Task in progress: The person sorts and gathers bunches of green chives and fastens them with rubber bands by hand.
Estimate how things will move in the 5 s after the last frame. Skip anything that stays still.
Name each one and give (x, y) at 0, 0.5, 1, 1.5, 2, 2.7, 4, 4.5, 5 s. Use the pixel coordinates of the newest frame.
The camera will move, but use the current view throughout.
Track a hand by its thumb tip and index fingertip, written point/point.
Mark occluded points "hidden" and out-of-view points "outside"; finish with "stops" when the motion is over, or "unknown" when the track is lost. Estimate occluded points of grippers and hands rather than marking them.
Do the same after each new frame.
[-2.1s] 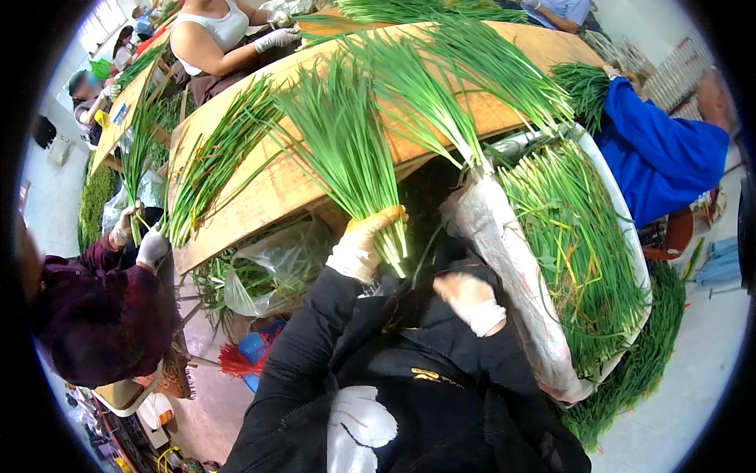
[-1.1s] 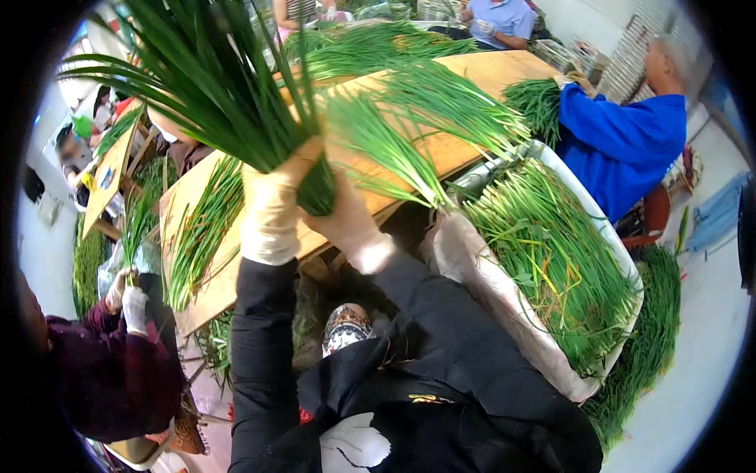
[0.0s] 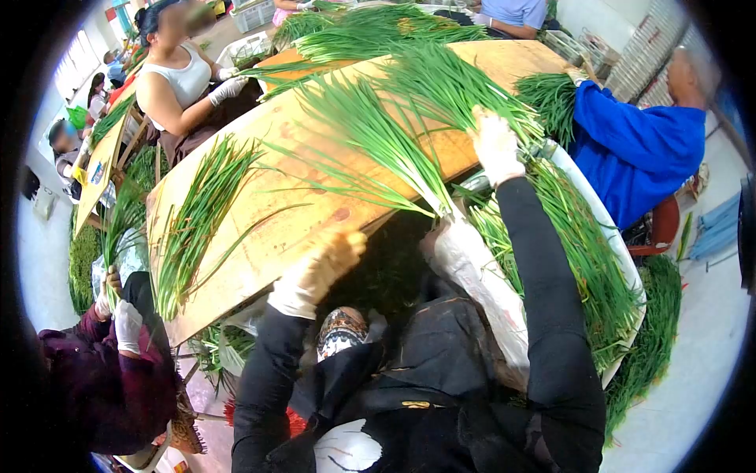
bunch of green chives: (384, 142) (361, 153) (343, 179) (317, 200) (310, 219) (310, 221) (307, 219) (313, 217) (307, 208)
left hand: (330, 237)/(350, 227) (380, 216)/(392, 213) (356, 247)/(372, 244) (348, 236)/(362, 242) (353, 257)/(362, 245) (349, 259)/(363, 250) (349, 254)/(359, 251) (356, 256)/(356, 255) (346, 244)/(351, 243)
right hand: (469, 126)/(480, 108) (412, 208)/(417, 202) (419, 214)/(414, 227) (389, 253)/(398, 246) (382, 268)/(382, 274) (374, 282)/(366, 291) (366, 313)/(377, 314) (384, 304)/(400, 315) (412, 236)/(404, 238)

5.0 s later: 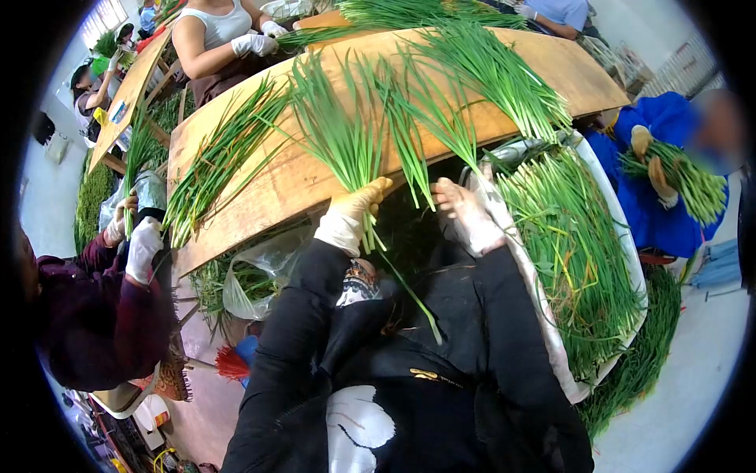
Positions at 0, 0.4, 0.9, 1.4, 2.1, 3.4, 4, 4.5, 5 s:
bunch of green chives: (347, 142) (367, 147) (352, 138) (358, 141) (364, 148) (362, 148) (468, 74) (473, 290) (535, 14)
left hand: (380, 182)/(384, 183) (400, 193)/(403, 188) (382, 179)/(391, 178) (395, 185)/(403, 184) (411, 191)/(414, 188) (406, 212)/(400, 201) (330, 194)/(323, 172) (281, 178)/(278, 168) (431, 145)/(360, 77)
right hand: (443, 187)/(433, 190) (407, 223)/(413, 229) (438, 274)/(443, 273) (470, 179)/(476, 182) (432, 227)/(441, 224) (418, 212)/(417, 218) (487, 141)/(488, 137) (562, 278)/(541, 251) (436, 54)/(449, 30)

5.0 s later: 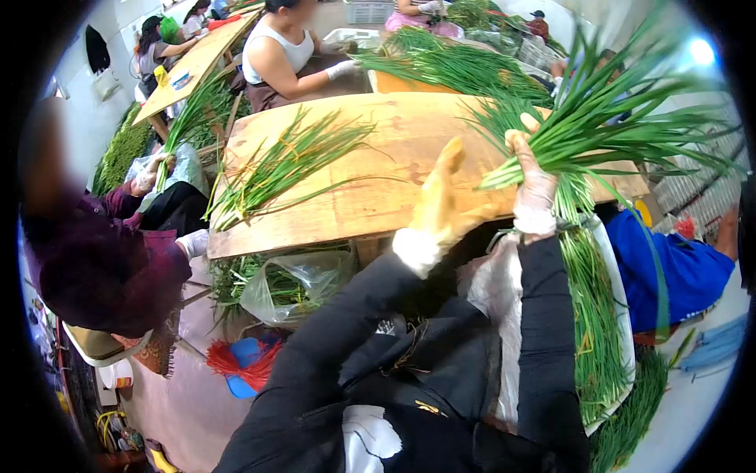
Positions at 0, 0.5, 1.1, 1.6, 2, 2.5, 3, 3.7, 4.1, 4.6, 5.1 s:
bunch of green chives: (591, 124) (440, 117) (542, 156) hidden hidden hidden hidden hidden hidden hidden hidden
bunch of untrimmed green chives: hidden hidden hidden hidden hidden hidden hidden (580, 304) (593, 303) (681, 311) (631, 260)
left hand: (495, 209)/(455, 140) (475, 175)/(457, 161) (403, 104)/(397, 97) (486, 258)/(487, 242) (549, 300)/(539, 264) (549, 322)/(549, 295) (543, 308)/(544, 295) (548, 232)/(549, 239) (569, 281)/(571, 250) (546, 313)/(555, 286) (502, 252)/(504, 229)
right hand: (515, 140)/(527, 122) (438, 206)/(443, 189) (546, 198)/(548, 197) (586, 281)/(596, 269) (555, 344)/(580, 321) (584, 266)/(593, 261) (558, 271)/(566, 263) (540, 288)/(557, 259) (580, 269)/(585, 259) (719, 254)/(719, 249) (712, 179)/(699, 167)

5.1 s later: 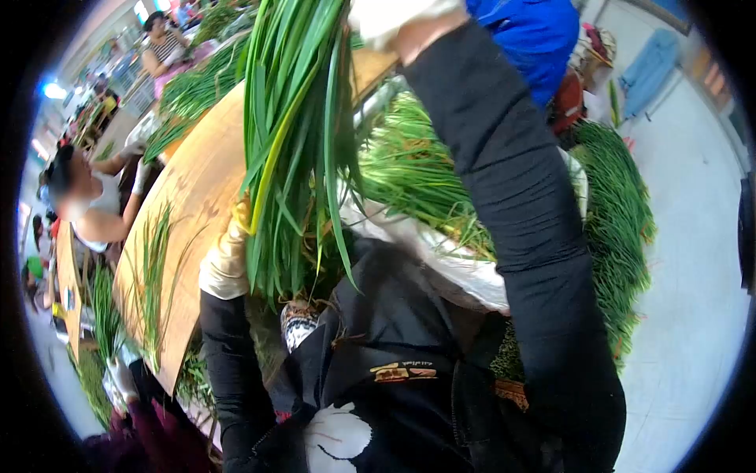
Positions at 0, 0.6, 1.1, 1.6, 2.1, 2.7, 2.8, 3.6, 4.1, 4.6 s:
bunch of untrimmed green chives: (301, 118) (253, 194) (147, 168) (221, 201) (223, 203) (143, 136) (148, 144) (162, 322) (194, 386) (190, 395)
left hand: (225, 237)/(246, 202) (197, 293)/(191, 276) (161, 240)/(177, 223) (183, 229)/(197, 230) (210, 182)/(223, 183) (156, 133)/(143, 108) (161, 132)/(147, 102) (102, 343)/(99, 325) (144, 426)/(145, 424) (145, 415)/(144, 406)
right hand: outside (214, 92)/(223, 77) (164, 243)/(148, 254) (250, 187)/(225, 191) (202, 193)/(219, 188) (144, 169)/(132, 123) (145, 171)/(133, 128) (283, 247)/(272, 247) (344, 226)/(337, 212) (229, 277)/(228, 278)

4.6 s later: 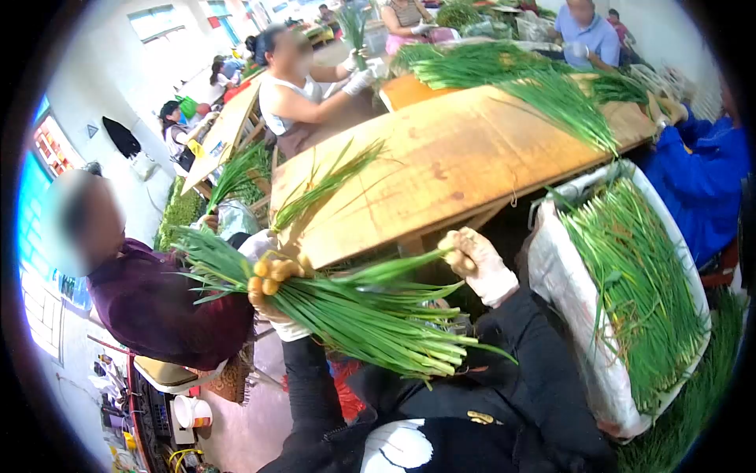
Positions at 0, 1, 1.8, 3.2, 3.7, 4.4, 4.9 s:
bunch of untrimmed green chives: (331, 305) (394, 261) (406, 263) (387, 278) (373, 280) (371, 273) (359, 265)
left hand: (255, 284)/(262, 276) (339, 244)/(341, 231) (335, 251)/(341, 237) (302, 262)/(310, 252) (293, 261)/(299, 250) (307, 253)/(312, 237) (299, 251)/(302, 237)
right hand: (457, 237)/(450, 237) (506, 248)/(504, 237) (520, 267)/(532, 233) (539, 238)/(534, 240) (470, 289)/(468, 280) (480, 267)/(472, 238) (479, 313)/(475, 295)

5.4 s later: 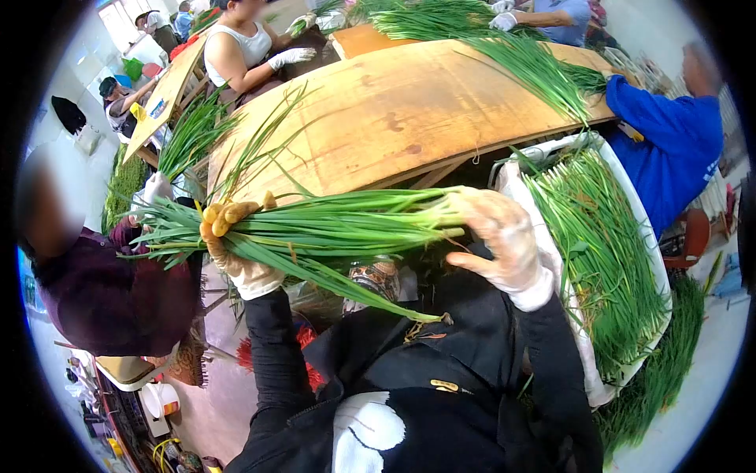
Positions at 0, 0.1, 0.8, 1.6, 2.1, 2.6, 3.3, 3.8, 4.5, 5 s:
bunch of untrimmed green chives: (313, 231) (304, 234) (308, 236) (287, 236) (299, 236) (296, 240) (288, 248) (290, 247) (295, 223) (300, 212)
left hand: (202, 230)/(212, 229) (202, 227)/(210, 217) (251, 211)/(260, 189) (184, 215)/(193, 201) (186, 213)/(194, 200) (193, 215)/(202, 204) (176, 229)/(182, 216) (183, 219)/(187, 205) (211, 195)/(217, 188) (225, 180)/(222, 170)
right hand: (463, 251)/(460, 205) (435, 242)/(426, 215) (486, 218)/(478, 205) (521, 216)/(524, 217) (431, 273)/(424, 242) (420, 242)/(412, 232) (452, 236)/(443, 219) (461, 222)/(456, 225) (444, 233)/(442, 209) (438, 230)/(434, 218)

